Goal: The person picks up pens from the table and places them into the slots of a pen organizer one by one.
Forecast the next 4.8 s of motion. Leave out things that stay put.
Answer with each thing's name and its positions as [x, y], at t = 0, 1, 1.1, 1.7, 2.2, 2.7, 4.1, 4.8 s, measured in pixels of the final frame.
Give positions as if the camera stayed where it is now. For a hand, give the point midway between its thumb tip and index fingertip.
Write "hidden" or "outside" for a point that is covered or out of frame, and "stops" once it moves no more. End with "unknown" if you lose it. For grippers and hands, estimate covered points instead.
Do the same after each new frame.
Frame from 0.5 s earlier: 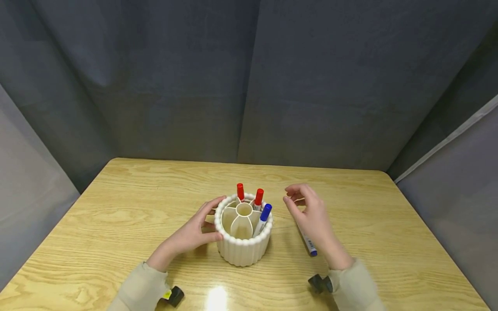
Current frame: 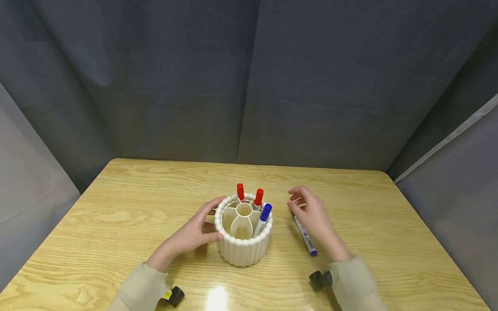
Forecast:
white marker with blue cap: [303, 232] [303, 231] [303, 231] [304, 229] [304, 223] [303, 217] [296, 210] [283, 211]
right hand: [295, 196] [300, 207] [300, 207] [301, 204] [302, 197] [303, 190] [301, 183] [292, 183]

